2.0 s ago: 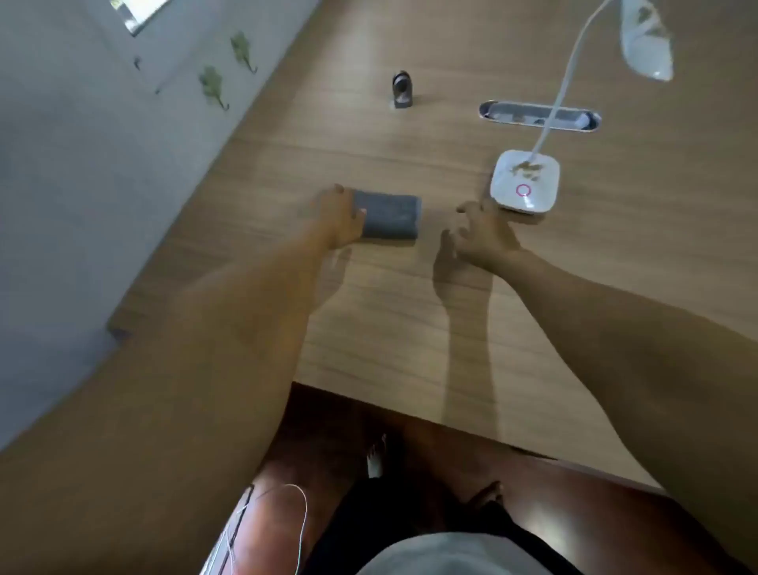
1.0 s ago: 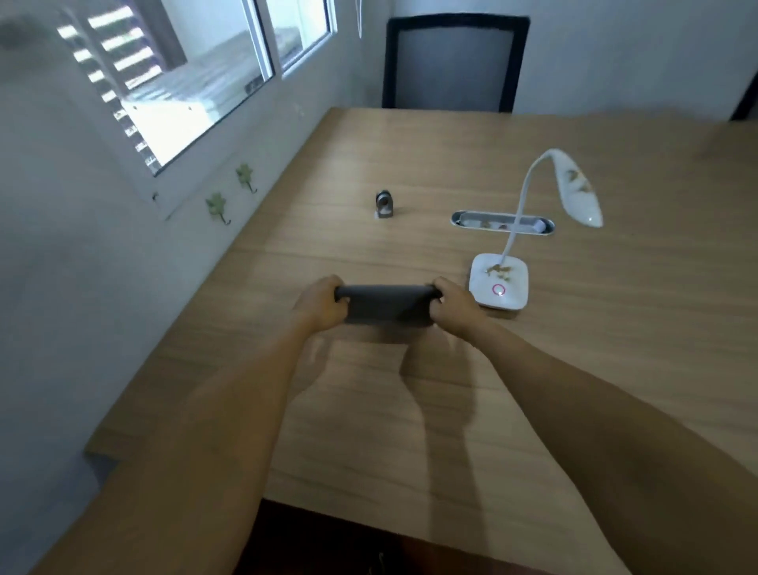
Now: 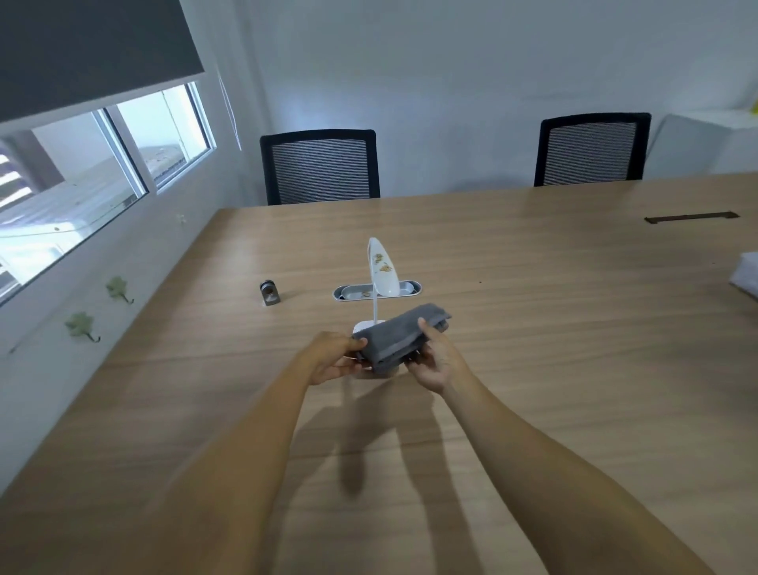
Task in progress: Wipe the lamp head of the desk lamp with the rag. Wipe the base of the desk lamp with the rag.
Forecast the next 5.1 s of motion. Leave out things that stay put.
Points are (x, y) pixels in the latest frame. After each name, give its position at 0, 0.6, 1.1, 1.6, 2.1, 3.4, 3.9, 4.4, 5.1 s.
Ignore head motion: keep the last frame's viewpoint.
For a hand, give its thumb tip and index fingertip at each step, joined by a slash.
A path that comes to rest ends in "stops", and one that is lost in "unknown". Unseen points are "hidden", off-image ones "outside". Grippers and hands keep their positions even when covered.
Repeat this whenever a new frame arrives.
folded gray rag: (400, 337) (438, 275) (383, 245) (441, 253) (415, 280) (397, 269) (403, 254) (447, 321) (397, 330)
left hand: (366, 344)/(366, 347) (354, 358)/(347, 329) (366, 360)/(352, 342) (365, 360)/(352, 342) (366, 360)/(352, 345) (368, 359)/(359, 332) (369, 358)/(361, 331) (353, 354)/(360, 355) (358, 352)/(353, 357)
right hand: (414, 319)/(404, 324) (447, 271)/(434, 243) (411, 244)/(380, 232) (459, 256)/(436, 244) (455, 279)/(416, 281) (437, 277)/(400, 258) (433, 256)/(401, 233) (456, 315)/(435, 304) (404, 329)/(389, 322)

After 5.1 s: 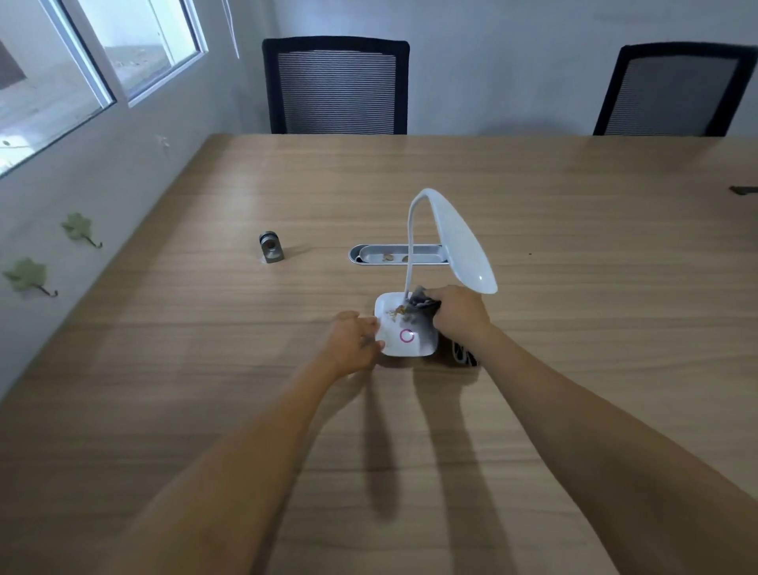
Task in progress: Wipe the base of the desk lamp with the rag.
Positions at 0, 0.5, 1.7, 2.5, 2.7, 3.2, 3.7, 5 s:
folded gray rag: (431, 313) (420, 316) (423, 327) (433, 365) (468, 351) (442, 349) (392, 357) (385, 310)
left hand: (383, 341)/(374, 342) (380, 339)/(374, 331) (382, 339)/(372, 333) (383, 339)/(371, 326) (384, 340)/(377, 326) (407, 380)/(404, 346) (369, 365)/(363, 365) (376, 333)/(383, 314)
right hand: (442, 313)/(421, 300) (441, 318)/(410, 309) (432, 322)/(404, 319) (453, 351)/(418, 357) (480, 336)/(442, 328) (466, 343)/(455, 317) (418, 344)/(412, 322) (432, 362)/(416, 327)

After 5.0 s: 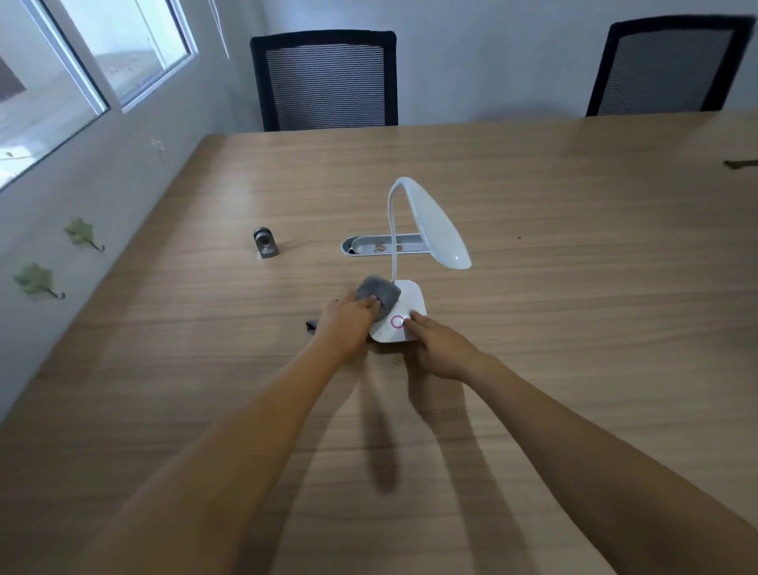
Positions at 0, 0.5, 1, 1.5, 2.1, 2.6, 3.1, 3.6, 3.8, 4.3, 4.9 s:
folded gray rag: (374, 298) (371, 295) (362, 305) (359, 309) (388, 328) (375, 340) (374, 285) (370, 299) (349, 336) (356, 315) (404, 328)
left hand: (366, 320)/(373, 302) (343, 314)/(361, 292) (331, 328)/(347, 322) (319, 332)/(344, 321) (356, 330)/(389, 329) (346, 333)/(376, 339) (357, 296)/(363, 292) (354, 307)/(362, 303) (343, 322)/(356, 332) (353, 307)/(347, 304) (392, 323)/(385, 322)
right hand: (420, 346)/(405, 313) (429, 340)/(404, 322) (429, 335)/(406, 323) (432, 331)/(415, 321) (433, 347)/(414, 332) (436, 347)/(413, 333) (436, 345)/(414, 329) (436, 344)/(414, 331) (434, 343)/(413, 334) (415, 318)/(409, 315) (413, 305)/(405, 315)

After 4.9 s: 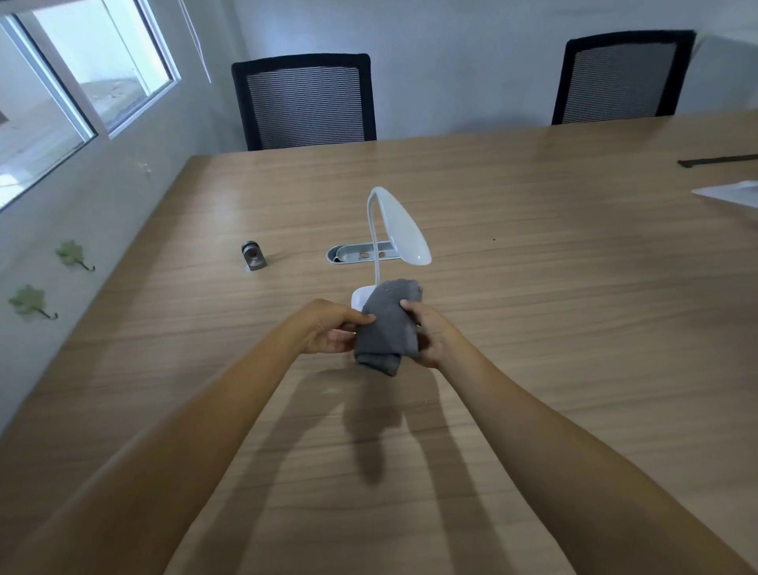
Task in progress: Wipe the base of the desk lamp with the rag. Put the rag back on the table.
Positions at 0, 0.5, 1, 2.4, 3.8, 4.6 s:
folded gray rag: (387, 326) (414, 304) (407, 300) (413, 306) (429, 329) (207, 422)
left hand: (375, 322)/(369, 321) (373, 334)/(358, 303) (375, 334)/(356, 304) (374, 335)/(356, 304) (392, 327)/(383, 348) (202, 460)/(194, 463)
right hand: (395, 305)/(388, 314) (413, 283)/(410, 292) (408, 282)/(415, 278) (417, 282)/(416, 281) (433, 315)/(437, 307) (224, 395)/(224, 393)

